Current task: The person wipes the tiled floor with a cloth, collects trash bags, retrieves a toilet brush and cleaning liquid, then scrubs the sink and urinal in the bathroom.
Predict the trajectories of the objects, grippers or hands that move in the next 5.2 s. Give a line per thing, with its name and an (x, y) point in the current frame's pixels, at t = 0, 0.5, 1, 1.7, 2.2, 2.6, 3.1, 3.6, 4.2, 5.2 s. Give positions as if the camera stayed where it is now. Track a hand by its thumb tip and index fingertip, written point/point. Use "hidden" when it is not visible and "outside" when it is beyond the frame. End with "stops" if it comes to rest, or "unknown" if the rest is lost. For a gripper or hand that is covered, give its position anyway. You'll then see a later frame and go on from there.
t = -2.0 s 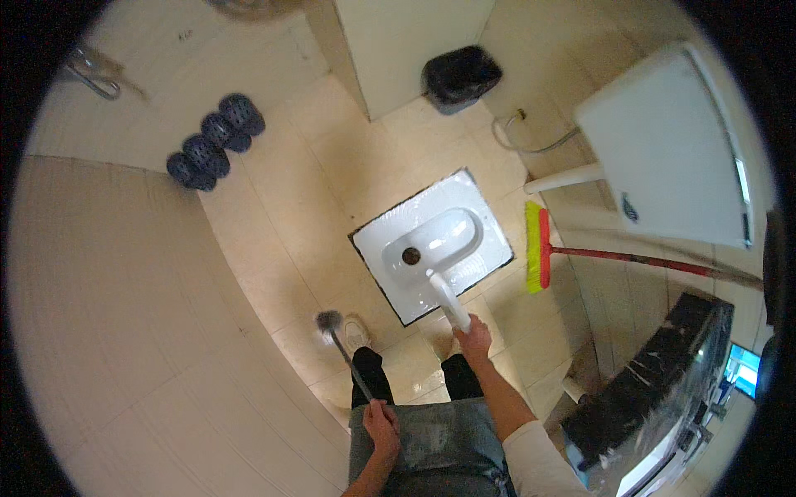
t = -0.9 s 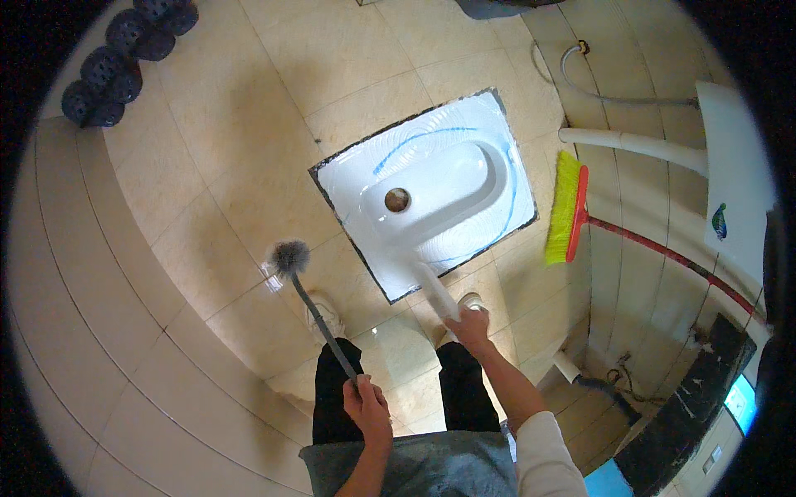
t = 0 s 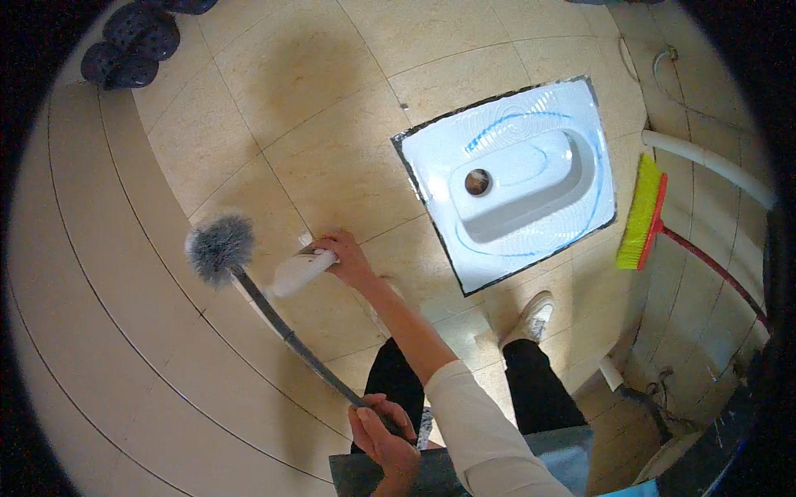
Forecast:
grey long-handled toilet brush: (289, 338) (446, 303) (611, 166) (674, 492) (646, 496) (650, 483) (671, 462) (662, 483) (641, 484) outside
left hand: (359, 406)/(379, 398) (468, 382)/(448, 363) (497, 376)/(488, 365) (499, 489)/(488, 479) outside unknown
right hand: (330, 271)/(319, 249) (441, 359)/(433, 359) (600, 207)/(597, 195) outside outside (633, 496)/(642, 487) (651, 480)/(651, 471) (654, 487)/(653, 487) outside/(633, 490) outside

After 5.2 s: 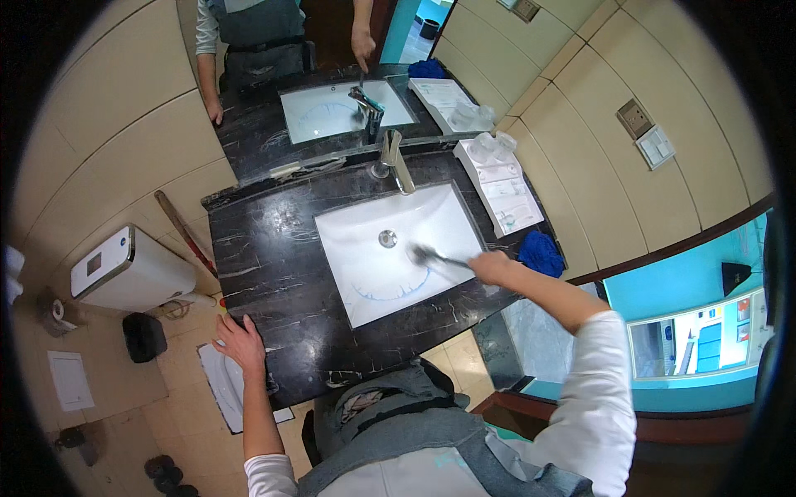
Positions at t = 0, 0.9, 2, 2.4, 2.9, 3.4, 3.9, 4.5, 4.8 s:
grey long-handled toilet brush: (456, 262) (497, 263) (431, 292) (449, 277) (441, 225) (431, 261) (382, 241) (388, 247) (411, 302)
left hand: (244, 318)/(224, 314) (244, 315)/(224, 314) (243, 316)/(225, 315) (230, 443)/(219, 445) (341, 496)/outside outside (333, 496)/outside outside outside
right hand: (482, 270)/(481, 269) (517, 257)/(514, 252) (465, 292)/(466, 291) (473, 268)/(466, 266) (464, 240)/(458, 234) (455, 250)/(451, 246) (420, 254)/(412, 250) (423, 264)/(411, 254) (434, 290)/(418, 289)

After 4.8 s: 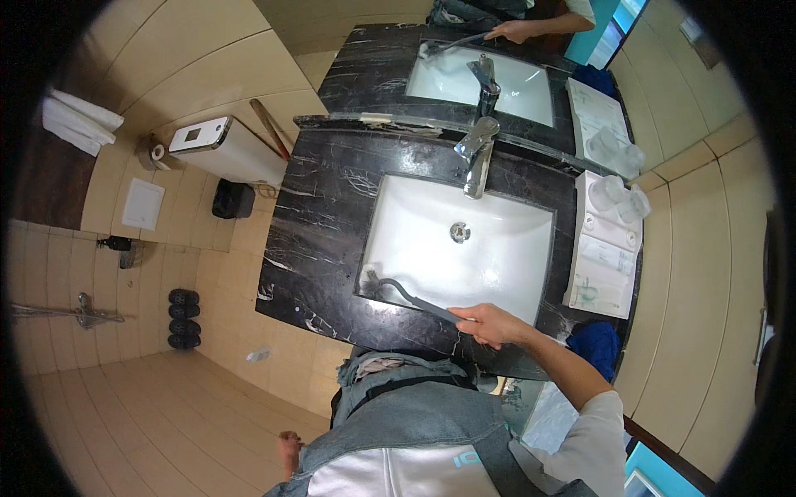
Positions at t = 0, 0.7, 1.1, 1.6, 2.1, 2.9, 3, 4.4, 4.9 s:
grey long-handled toilet brush: (425, 306) (431, 266) (516, 295) (453, 262) (527, 275) (482, 271) (470, 281) (534, 266) (511, 305)
left hand: (289, 429)/(290, 430) (278, 403)/(277, 403) (289, 425)/(291, 428) (278, 369)/(276, 368) (257, 400)/(260, 405) (270, 402)/(274, 403) (270, 406)/(273, 407) (267, 391)/(269, 392) (263, 380)/(265, 381)
right hand: (452, 311)/(444, 299) (463, 260)/(461, 254) (508, 300)/(527, 298) (430, 262)/(440, 272) (518, 258)/(508, 267) (474, 276)/(480, 281) (474, 282)/(479, 286) (522, 300)/(529, 301) (507, 298)/(514, 298)

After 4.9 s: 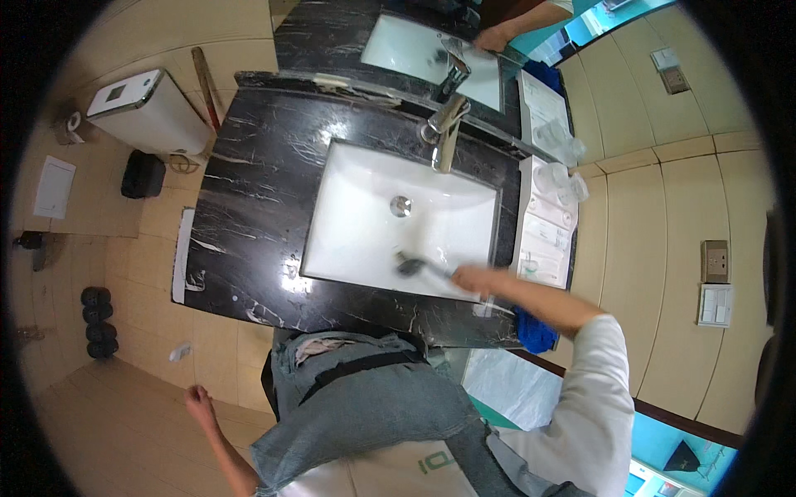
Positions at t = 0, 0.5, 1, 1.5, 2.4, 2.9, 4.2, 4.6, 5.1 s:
grey long-handled toilet brush: (456, 278) (459, 261) (462, 251) (404, 254) (386, 240) (450, 241) (399, 252) (444, 251) (482, 242)
left hand: (199, 385)/(201, 385) (185, 366)/(185, 365) (200, 299)/(197, 297) (416, 123)/(418, 130) (201, 322)/(203, 324) (194, 330)/(196, 330) (188, 369)/(191, 369) (192, 375)/(195, 377) (189, 363)/(191, 364)
right hand: (452, 272)/(457, 271) (433, 258)/(435, 256) (447, 229)/(440, 238) (415, 270)/(412, 259) (422, 262)/(411, 241) (458, 265)/(449, 246) (425, 270)/(418, 257) (472, 268)/(462, 254) (503, 266)/(496, 257)

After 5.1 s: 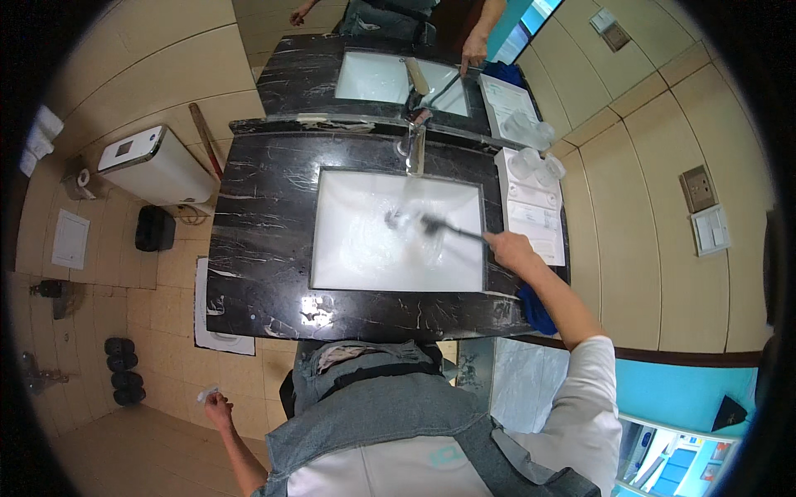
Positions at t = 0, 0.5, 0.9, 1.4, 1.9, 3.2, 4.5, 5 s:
grey long-handled toilet brush: (473, 236) (495, 213) (432, 274) (428, 234) (420, 240) (339, 294) (310, 303) (295, 305)
left hand: (216, 394)/(218, 394) (212, 388)/(215, 388) (217, 401)/(221, 403) (214, 396)/(217, 397) (234, 363)/(237, 360) (351, 316)/(352, 314) (329, 341)/(325, 330) (320, 344)/(314, 333)
right hand: (496, 254)/(489, 247) (518, 228)/(515, 227) (466, 282)/(458, 275) (458, 255)/(451, 244) (442, 266)/(431, 257) (399, 193)/(402, 213) (415, 231)/(418, 230) (339, 239)/(337, 241)

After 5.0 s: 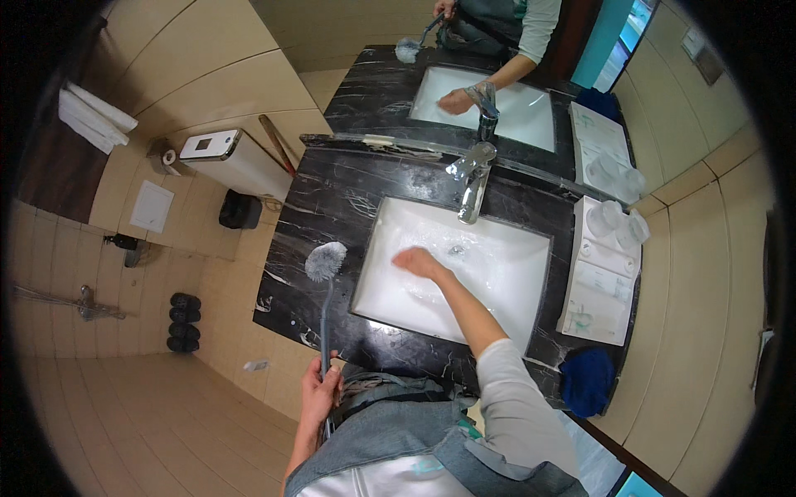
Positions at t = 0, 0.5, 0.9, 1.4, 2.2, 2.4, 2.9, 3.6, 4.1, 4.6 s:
grey long-handled toilet brush: (325, 326) (362, 335) (257, 371) (252, 369) (299, 285) (298, 267) (292, 304) (294, 316) (301, 257) (297, 253)
left hand: (337, 367)/(337, 355) (363, 366)/(367, 357) (277, 378)/(282, 372) (265, 379)/(275, 378) (292, 362)/(299, 364) (293, 357)/(298, 358) (287, 347)/(291, 348) (288, 344)/(292, 345) (289, 343)/(293, 344) (286, 337)/(290, 337)
right hand: (399, 264)/(398, 265) (467, 301)/(468, 294) (342, 350)/(341, 344) (279, 384)/(282, 387) (301, 292)/(308, 290) (303, 283)/(305, 277) (306, 303)/(301, 296) (308, 304)/(301, 298) (309, 269)/(313, 266) (310, 256)/(313, 253)

